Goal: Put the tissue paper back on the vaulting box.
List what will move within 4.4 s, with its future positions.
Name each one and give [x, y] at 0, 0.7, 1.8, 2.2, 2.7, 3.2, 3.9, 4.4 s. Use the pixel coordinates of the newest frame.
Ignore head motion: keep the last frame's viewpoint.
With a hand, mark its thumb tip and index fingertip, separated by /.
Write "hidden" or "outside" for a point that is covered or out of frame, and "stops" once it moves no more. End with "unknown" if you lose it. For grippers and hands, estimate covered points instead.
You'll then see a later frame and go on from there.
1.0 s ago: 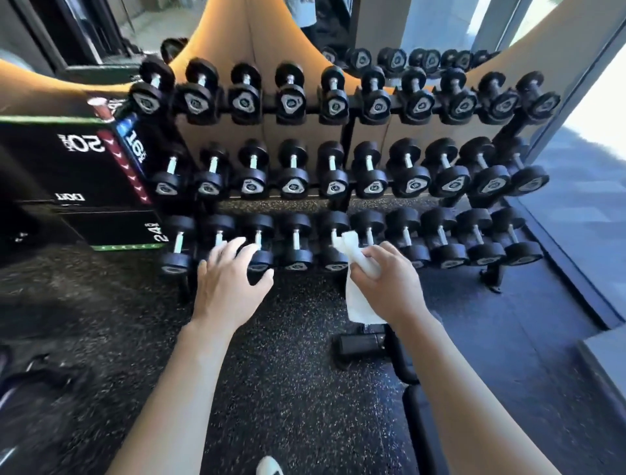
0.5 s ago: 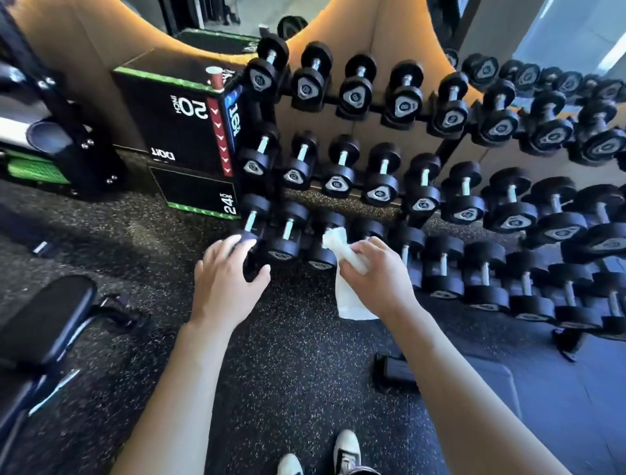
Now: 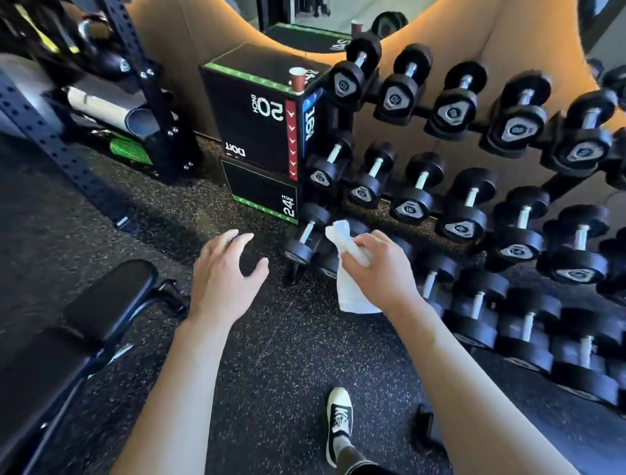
white tissue paper: [351, 270] [295, 174] [220, 101] [240, 76] [250, 63] [245, 56] [257, 69] [260, 72]
left hand: [263, 260]/[250, 237] [208, 168]/[196, 153] [164, 89]/[162, 78] [191, 66]/[188, 58] [208, 53]/[207, 47] [213, 47]/[215, 43] [238, 56]/[242, 54] [256, 70]/[254, 69]
right hand: [346, 253]/[350, 253] [290, 160]/[294, 163] [217, 91]/[220, 93] [238, 67]/[241, 70] [249, 56]/[252, 60] [245, 50]/[248, 51] [257, 63]/[265, 65] [267, 70]/[269, 71]

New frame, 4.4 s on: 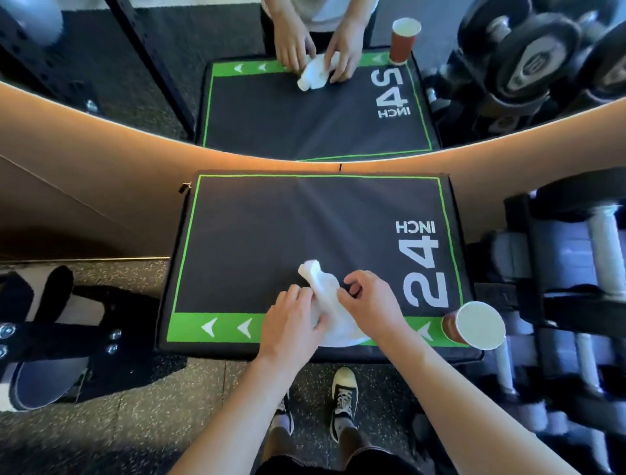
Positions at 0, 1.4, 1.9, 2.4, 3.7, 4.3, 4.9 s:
white tissue paper: [331, 307] [315, 302] [310, 307] [307, 306] [298, 307] [293, 296] [229, 233]
left hand: [323, 314]/[311, 304] [300, 315]/[300, 283] [306, 283]/[310, 260] [300, 283]/[287, 276] [274, 312]/[264, 279] [280, 315]/[281, 281] [218, 249]/[220, 222]
right hand: [341, 290]/[346, 287] [348, 303]/[337, 284] [324, 291]/[320, 270] [329, 299]/[321, 277] [325, 303]/[320, 276] [303, 326]/[308, 285] [238, 257]/[245, 224]

